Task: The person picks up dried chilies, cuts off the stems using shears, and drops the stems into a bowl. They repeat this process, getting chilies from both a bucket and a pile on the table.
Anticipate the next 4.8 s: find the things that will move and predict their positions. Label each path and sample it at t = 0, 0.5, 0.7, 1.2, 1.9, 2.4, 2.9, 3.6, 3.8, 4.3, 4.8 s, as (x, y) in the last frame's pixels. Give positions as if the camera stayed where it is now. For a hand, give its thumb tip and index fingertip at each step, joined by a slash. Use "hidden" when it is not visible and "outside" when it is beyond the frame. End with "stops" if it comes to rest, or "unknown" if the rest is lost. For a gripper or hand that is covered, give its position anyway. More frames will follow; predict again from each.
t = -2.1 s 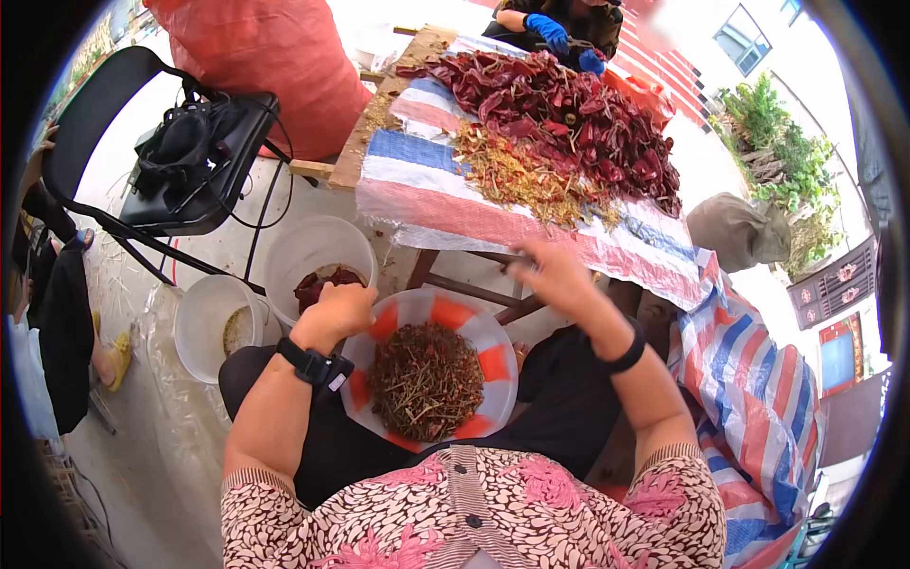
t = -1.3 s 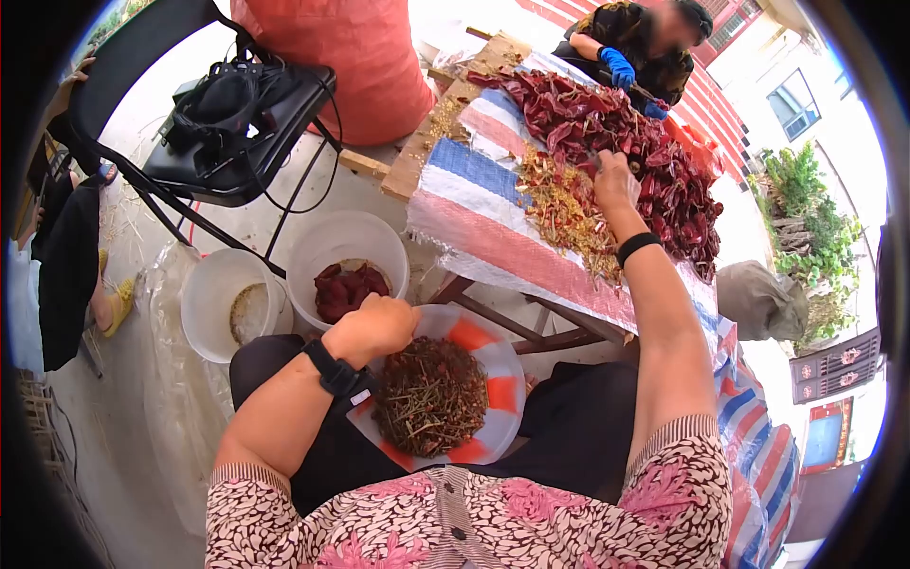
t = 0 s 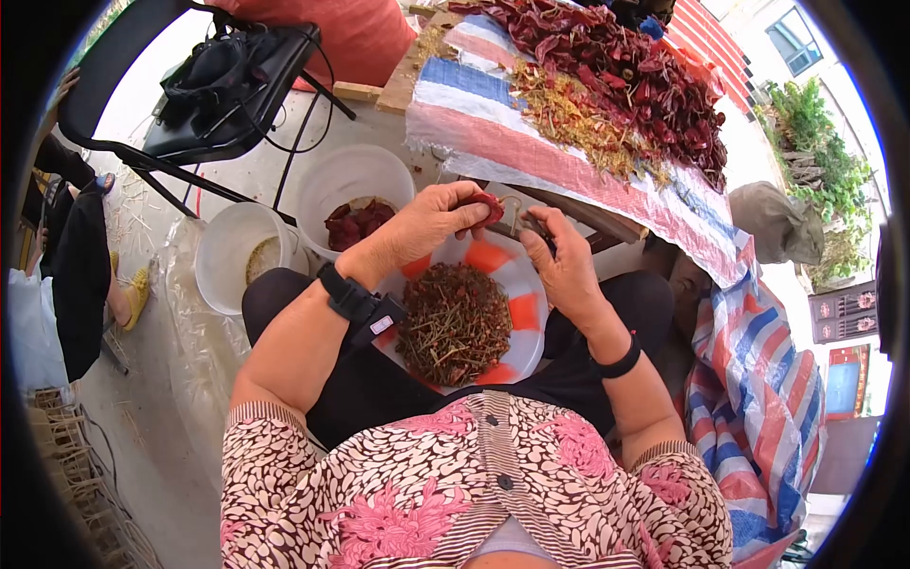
small blue-handled shears: (536, 228) (519, 236) (517, 236) (533, 275) (516, 247) (525, 291) (556, 280) (507, 304) (500, 302) (481, 301) (541, 235)
long-stemmed dried red chili: (483, 211) (482, 227) (486, 229) (500, 236) (498, 255) (498, 267) (486, 264) (489, 242) (486, 232) (395, 182) hidden
left hand: (488, 213)/(491, 216) (490, 231)/(492, 234) (494, 236)/(496, 240) (501, 232)/(511, 247) (503, 249)/(488, 264) (502, 269)/(498, 286) (485, 262)/(487, 258) (486, 241)/(486, 232) (483, 226)/(491, 234) (384, 186)/(399, 170) (391, 204)/(391, 169)
right hand: (523, 234)/(530, 215) (513, 251)/(517, 221) (512, 249)/(519, 223) (530, 247)/(508, 256) (511, 257)/(505, 259) (532, 266)/(511, 290) (549, 243)/(536, 265) (514, 232)/(518, 259) (516, 230)/(516, 252) (472, 306)/(483, 293) (474, 314)/(469, 297)

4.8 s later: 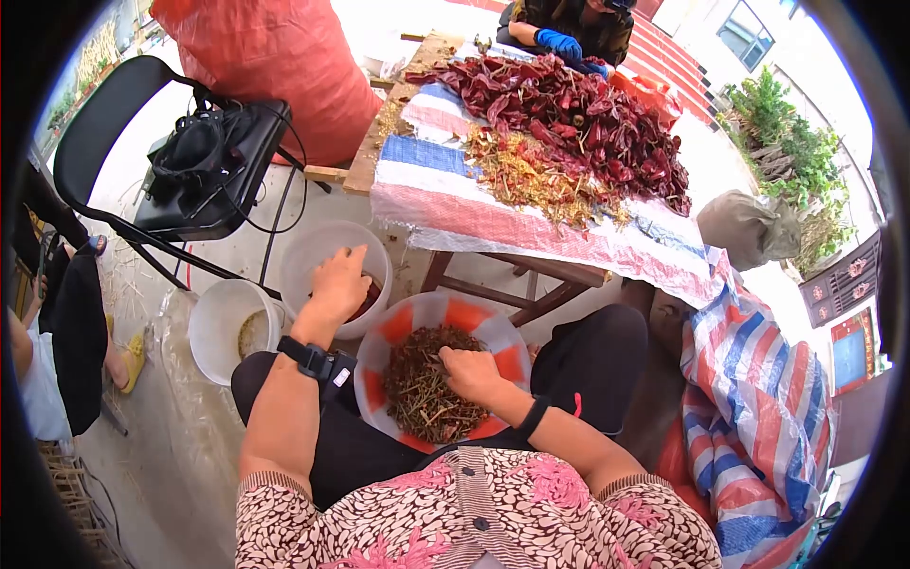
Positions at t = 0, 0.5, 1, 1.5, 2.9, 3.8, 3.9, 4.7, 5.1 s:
small blue-handled shears: (501, 297) (544, 233) (562, 189) (574, 160) (471, 274) (473, 332) (478, 331) (568, 212) (590, 187)
dried red chili: hidden hidden hidden hidden (438, 267) (447, 304) (435, 291) hidden hidden
left hand: (364, 281)/(362, 248) (383, 300)/(382, 286) (395, 297)/(397, 287) (397, 303)/(398, 294) (442, 277)/(445, 257) (444, 312)/(450, 302) (433, 302)/(441, 289) (358, 286)/(361, 257) (372, 297)/(377, 286)
right hand: (452, 374)/(446, 359) (539, 228)/(540, 228) (578, 170)/(579, 160) (577, 169)/(573, 154) (448, 261)/(454, 253) (473, 275)/(467, 289) (485, 273)/(474, 294) (564, 211)/(566, 210) (587, 194)/(592, 185)

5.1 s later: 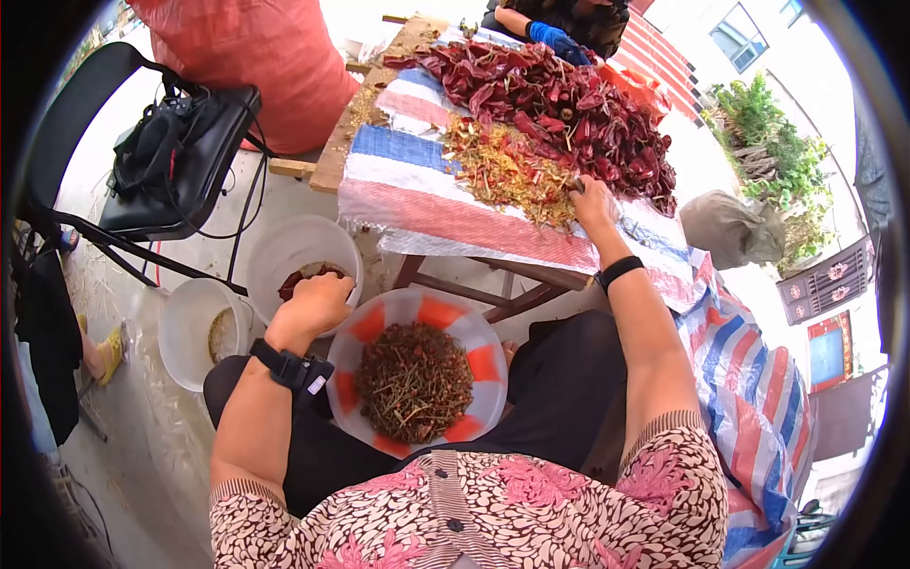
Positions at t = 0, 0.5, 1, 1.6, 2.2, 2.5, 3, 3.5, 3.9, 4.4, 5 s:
small blue-handled shears: (576, 186) (581, 225) (529, 255) (480, 276) (457, 294) (484, 287) (467, 314) (473, 309) (483, 292) (445, 303) (438, 307)
small crumpled red chili: hidden (570, 184) (521, 205) (439, 257) (423, 279) (433, 292) (424, 288) (414, 285) (405, 288) (423, 297) (407, 290)
left hand: (342, 304)/(347, 291) (384, 299)/(390, 282) (425, 261)/(433, 256) (425, 249)/(434, 249) (438, 293)/(442, 286) (431, 300)/(436, 292) (415, 285)/(426, 281) (410, 291)/(420, 283) (403, 284)/(415, 277) (419, 302)/(419, 287) (395, 280)/(403, 291)
right hand: (573, 193)/(579, 184) (580, 175)/(565, 183) (529, 202)/(522, 206) (462, 257)/(455, 255) (435, 290)/(441, 274) (457, 275)/(454, 282) (435, 299)/(445, 292) (437, 301)/(444, 291) (448, 288)/(454, 284) (420, 306)/(424, 306) (413, 314)/(415, 312)

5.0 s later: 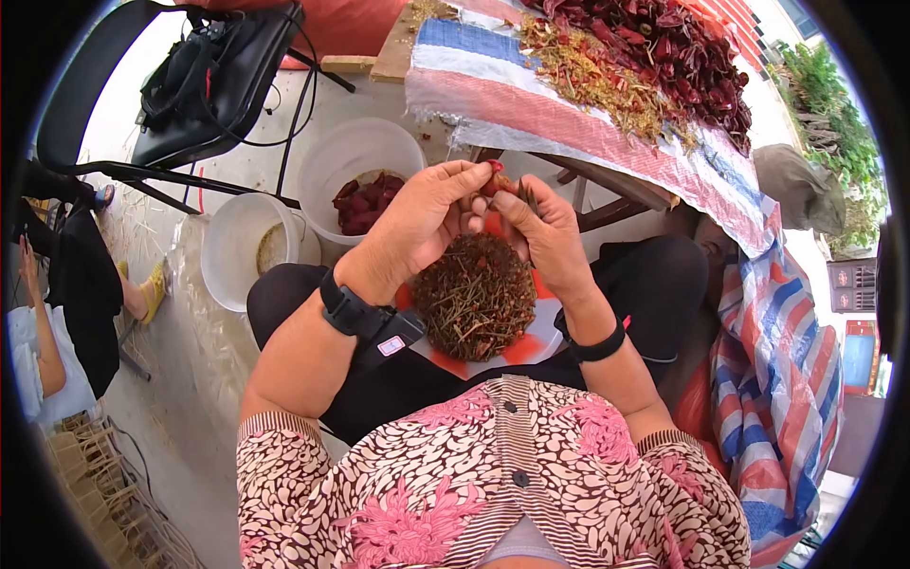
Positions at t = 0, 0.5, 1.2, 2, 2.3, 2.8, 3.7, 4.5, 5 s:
small blue-handled shears: (528, 201) (529, 197) (523, 203) (549, 234) (562, 257) (525, 245) (653, 84) hidden hidden
small crumpled red chili: (493, 178) (485, 174) (493, 183) (509, 206) (498, 188) (502, 229) hidden hidden hidden
left hand: (480, 165)/(489, 178) (478, 159)/(480, 171) (482, 165)/(495, 179) (500, 193)/(512, 187) (485, 180)/(496, 179) (495, 226)/(495, 224) (379, 196)/(384, 179) (418, 209)/(417, 196) (426, 214)/(430, 194)
right hand: (499, 206)/(500, 205) (513, 197)/(523, 187) (508, 205)/(515, 195) (558, 196)/(536, 215) (554, 214)/(531, 226) (504, 257)/(512, 243) (646, 88)/(653, 83) (652, 68)/(651, 65) (653, 67)/(655, 71)

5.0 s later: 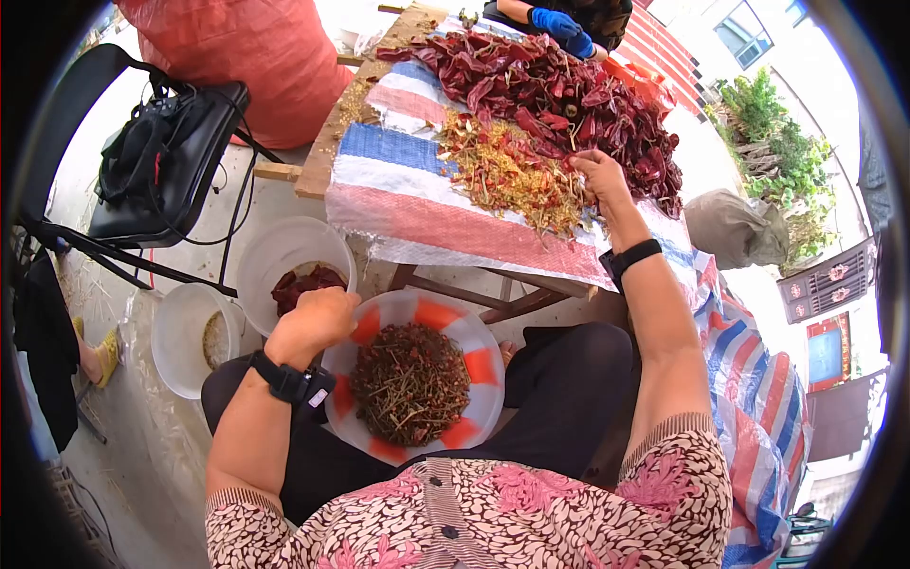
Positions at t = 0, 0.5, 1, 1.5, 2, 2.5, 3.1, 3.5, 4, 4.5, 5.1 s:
small blue-handled shears: hidden hidden (567, 177) (557, 218) (450, 261) (460, 288) (558, 149) (544, 130) (540, 223) (464, 302) (459, 320)
red chili fragment: (572, 162) (455, 268) hidden hidden hidden hidden hidden hidden hidden hidden hidden
orange-red chili piece: hidden hidden hidden (529, 191) (413, 280) (391, 274) hidden hidden hidden hidden hidden
plump dark red chili: hidden hidden hidden hidden hidden hidden (533, 126) (526, 122) (460, 216) (405, 292) (410, 332)
left hand: (348, 327)/(353, 305) (421, 260)/(454, 276) (321, 283)/(312, 271) (403, 288)/(410, 282) (409, 259)/(418, 266) (374, 258)/(381, 267) (326, 290)/(323, 268) (340, 297)/(340, 281) (405, 283)/(395, 221) (416, 302)/(420, 269) (406, 313)/(420, 321)
right hand: (572, 157)/(574, 160) (465, 265)/(461, 257) (550, 183)/(561, 188) (531, 183)/(525, 190) (430, 266)/(432, 288) (427, 294)/(434, 297) (549, 151)/(553, 144) (537, 131)/(546, 128) (513, 191)/(509, 191) (437, 283)/(433, 270) (429, 306)/(429, 302)

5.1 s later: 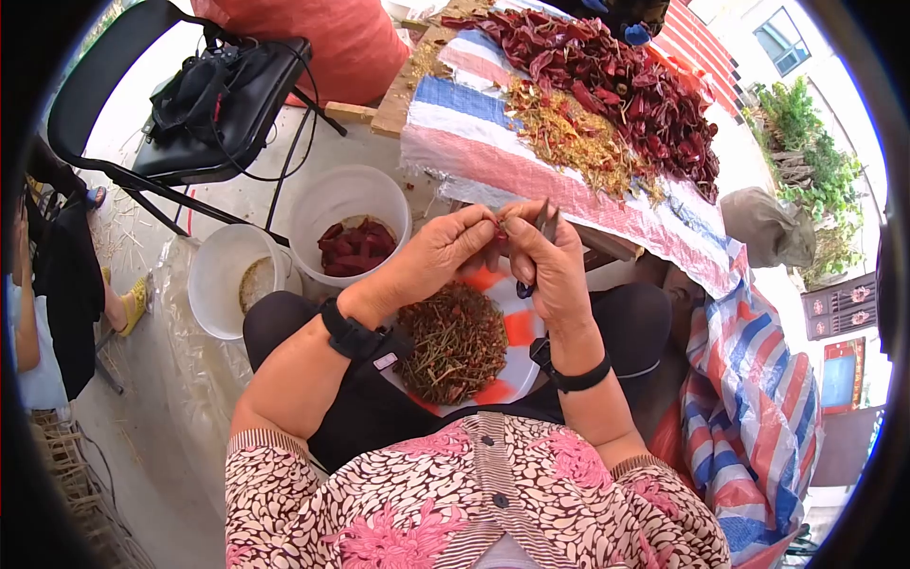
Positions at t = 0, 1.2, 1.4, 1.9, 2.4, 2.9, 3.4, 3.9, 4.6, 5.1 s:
small blue-handled shears: (542, 235) (542, 280) (497, 309) (605, 134) (602, 112) (584, 141) (549, 194) (602, 154) (528, 203) (469, 250)
plump dark red chili: (496, 242) (465, 254) (407, 229) hidden hidden hidden hidden hidden hidden hidden
small red chili scrap: hidden hidden hidden hidden hidden hidden (506, 179) (452, 227) (461, 237) (453, 246)
left hand: (493, 225)/(501, 239) (467, 258)/(459, 268) (401, 230)/(404, 222) (403, 269)/(410, 249) (412, 268)/(417, 248) (421, 269)/(423, 252) (462, 168)/(508, 190) (426, 167)/(479, 182) (430, 167)/(494, 191) (432, 175)/(484, 198)
right hand: (517, 219)/(514, 218) (520, 257)/(519, 263) (487, 315)/(494, 305) (595, 136)/(600, 135) (591, 113)/(593, 116) (603, 114)/(605, 112) (517, 171)/(508, 170) (579, 137)/(572, 134) (495, 213)/(502, 195) (460, 253)/(453, 232)

